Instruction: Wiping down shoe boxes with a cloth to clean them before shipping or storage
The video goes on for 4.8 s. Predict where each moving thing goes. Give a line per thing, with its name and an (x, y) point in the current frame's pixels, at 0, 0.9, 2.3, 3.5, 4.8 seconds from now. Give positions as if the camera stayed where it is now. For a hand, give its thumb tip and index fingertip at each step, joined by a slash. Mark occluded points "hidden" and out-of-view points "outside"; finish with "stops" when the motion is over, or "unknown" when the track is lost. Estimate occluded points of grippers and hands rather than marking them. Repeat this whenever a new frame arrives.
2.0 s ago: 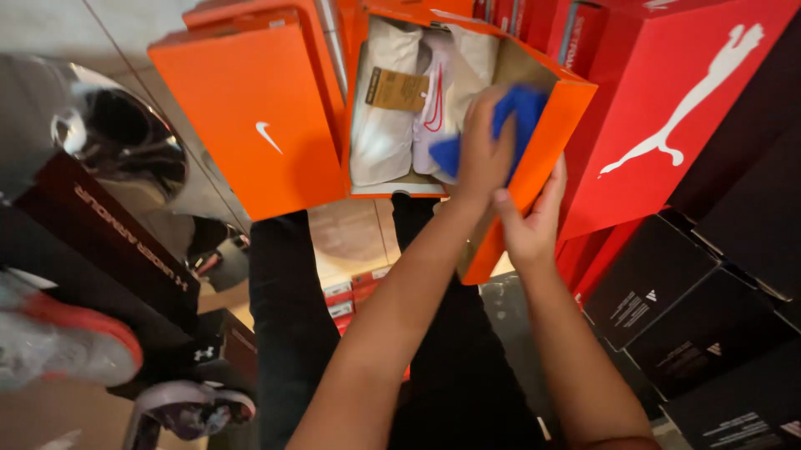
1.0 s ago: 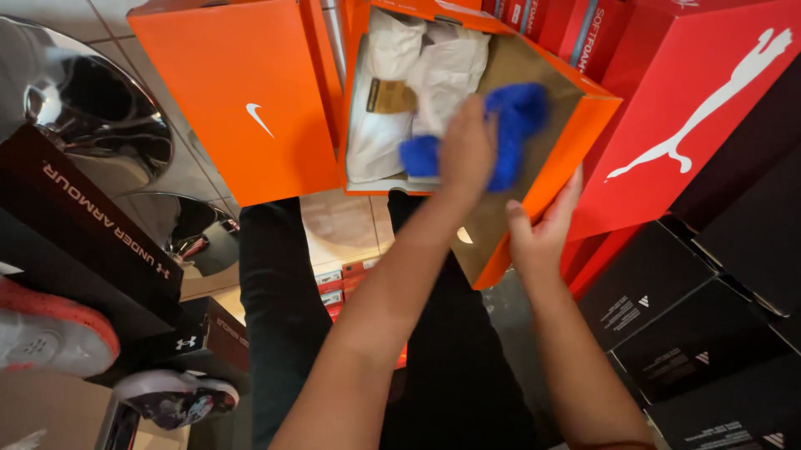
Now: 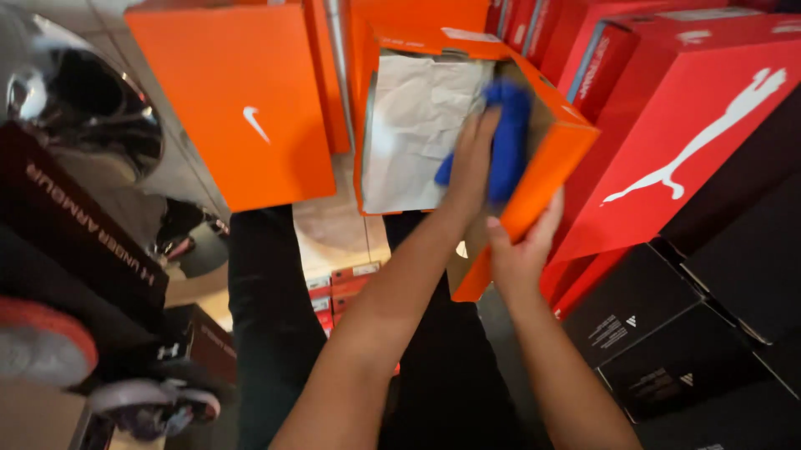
blue cloth: (501, 140) (447, 251) outside outside (453, 361)
orange Nike shoe box: (463, 144) (464, 142) (444, 321) outside (444, 382)
left hand: (497, 124)/(496, 110) (455, 256)/(463, 232) outside/(346, 366) outside (448, 370)/(456, 355)
right hand: (487, 219)/(556, 183) (510, 225)/(582, 183) outside/(624, 360) outside (458, 404)/(461, 411)

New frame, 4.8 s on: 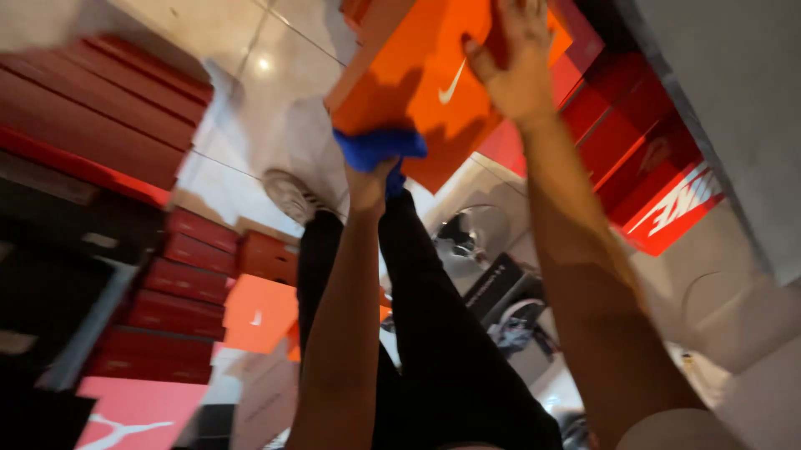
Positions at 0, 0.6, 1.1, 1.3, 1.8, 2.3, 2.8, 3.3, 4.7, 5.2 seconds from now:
blue cloth: (379, 150) (431, 91) (408, 197) (402, 383) outside outside outside outside (326, 366) (322, 365)
orange Nike shoe box: (444, 81) (472, 43) (455, 11) (455, 11) (455, 11) hidden hidden hidden hidden hidden
left hand: (394, 164)/(371, 140) (445, 102)/(435, 95) (444, 232)/(407, 195) (463, 428)/(403, 369) outside outside outside outside (356, 337)/(359, 336) (349, 331)/(360, 334)
right hand: (469, 48)/outside outside (450, 203)/(453, 138) (451, 389)/(418, 320) outside outside outside outside (339, 360)/(331, 367) (318, 362)/(312, 372)

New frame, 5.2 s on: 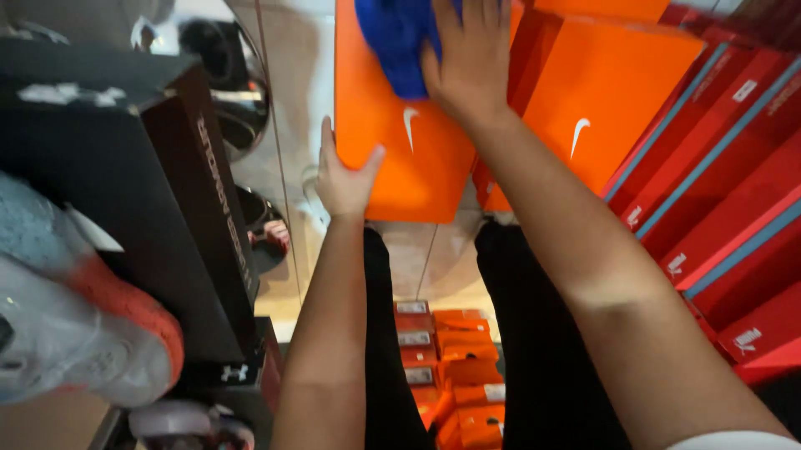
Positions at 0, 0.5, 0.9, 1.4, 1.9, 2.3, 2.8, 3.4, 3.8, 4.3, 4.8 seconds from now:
blue cloth: (400, 37) (404, 89) (407, 124) (385, 167) (359, 85) (346, 102) (331, 154) (446, 240) (488, 172) (483, 121) (473, 174)
orange Nike shoe box: (411, 112) (404, 105) (399, 95) (409, 103) (400, 128) (416, 117) (409, 112) (408, 135) (412, 129) (406, 117) (412, 118)
left hand: (369, 143)/(323, 117) (383, 146)/(328, 115) (357, 137)/(322, 114) (340, 138)/(327, 113) (314, 178)/(296, 158) (328, 116)/(321, 99) (327, 154)/(343, 152) (393, 238)/(400, 221) (436, 189)/(422, 173) (413, 162)/(367, 121) (372, 149)/(321, 126)

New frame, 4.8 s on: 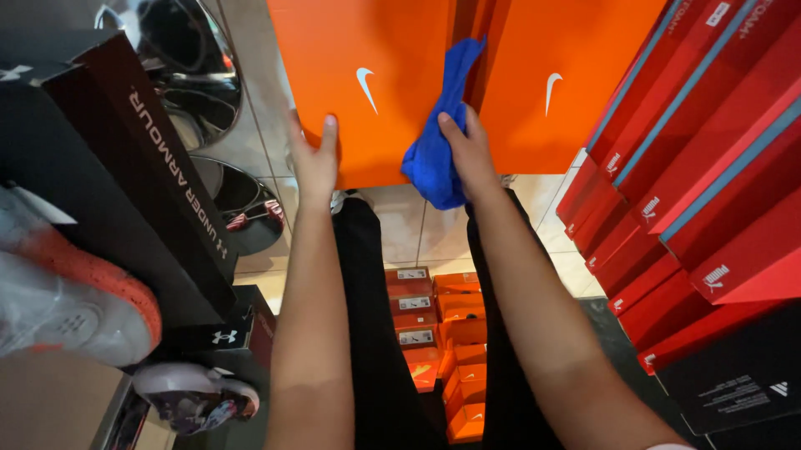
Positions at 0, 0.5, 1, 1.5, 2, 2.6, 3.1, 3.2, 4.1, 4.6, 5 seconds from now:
blue cloth: (439, 138) (606, 179) (529, 94) (694, 396) (562, 20) (555, 112) (583, 23) (567, 97) (344, 135) (359, 210) outside
orange Nike shoe box: (369, 85) (406, 98) (468, 81) (484, 85) (456, 76) (454, 62) (448, 65) (455, 67) (380, 69) (413, 104) outside
left hand: (334, 121)/(280, 101) (455, 224)/(441, 200) (518, 145)/(529, 100) (633, 358)/(679, 355) (533, 53)/(561, 3) (547, 120)/(556, 120) (565, 34)/(584, 19) (551, 100)/(563, 86) (353, 89)/(292, 65) (365, 166)/(355, 150) outside/(487, 393)
right hand: (439, 115)/(445, 100) (594, 252)/(596, 210) (624, 115)/(676, 66) (466, 218)/(430, 191) (572, 133)/(616, 96) (576, 122)/(599, 89) (575, 124)/(600, 92) (579, 127)/(605, 96) (422, 101)/(473, 58) (466, 161)/(503, 111) outside

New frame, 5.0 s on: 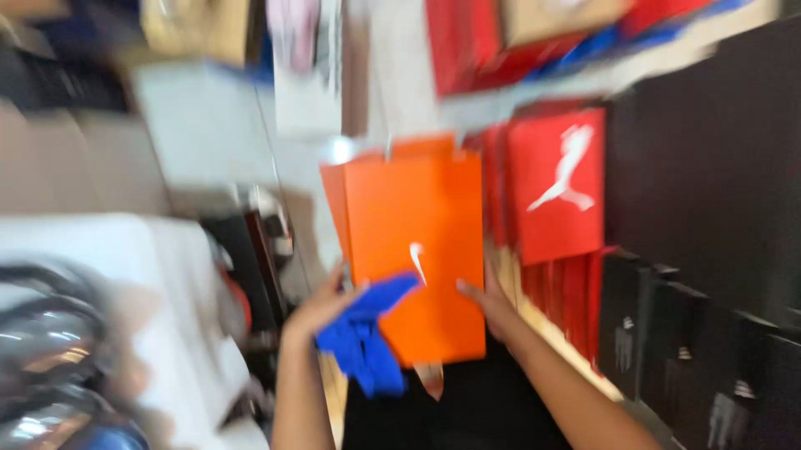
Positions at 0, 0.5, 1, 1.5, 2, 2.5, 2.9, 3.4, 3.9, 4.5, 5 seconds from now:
blue cloth: (363, 335) outside outside outside outside outside outside outside outside outside outside
orange Nike shoe box: (416, 256) outside outside outside outside outside outside outside outside outside outside
left hand: (379, 286)/(360, 261) (469, 448)/(476, 353) outside outside outside outside outside outside outside outside outside
right hand: (451, 283)/(477, 247) outside/(634, 447) outside outside outside outside outside outside outside outside outside

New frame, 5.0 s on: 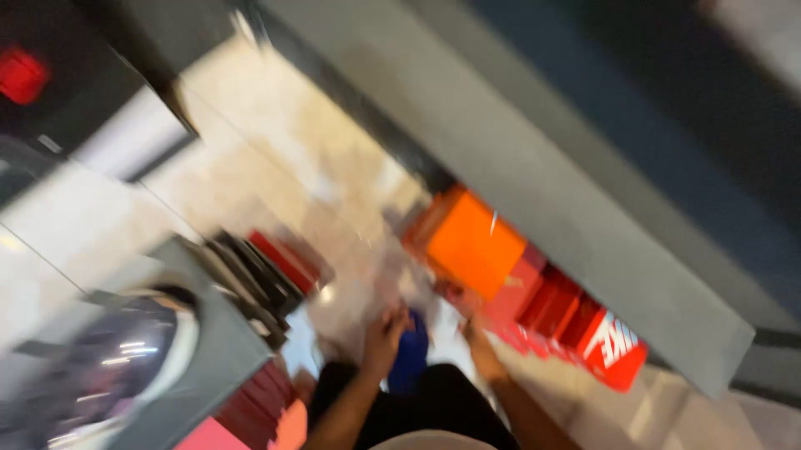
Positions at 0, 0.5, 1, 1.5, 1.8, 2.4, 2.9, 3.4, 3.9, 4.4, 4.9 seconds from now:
blue cloth: (408, 350) (401, 342) (355, 445) outside outside outside outside outside outside outside outside
left hand: (405, 319)/(409, 320) (415, 373)/(371, 323) outside outside outside outside outside outside outside outside outside
right hand: (463, 331)/(468, 309) (405, 335)/(398, 303) (377, 397)/(329, 389) outside outside outside outside outside outside outside outside

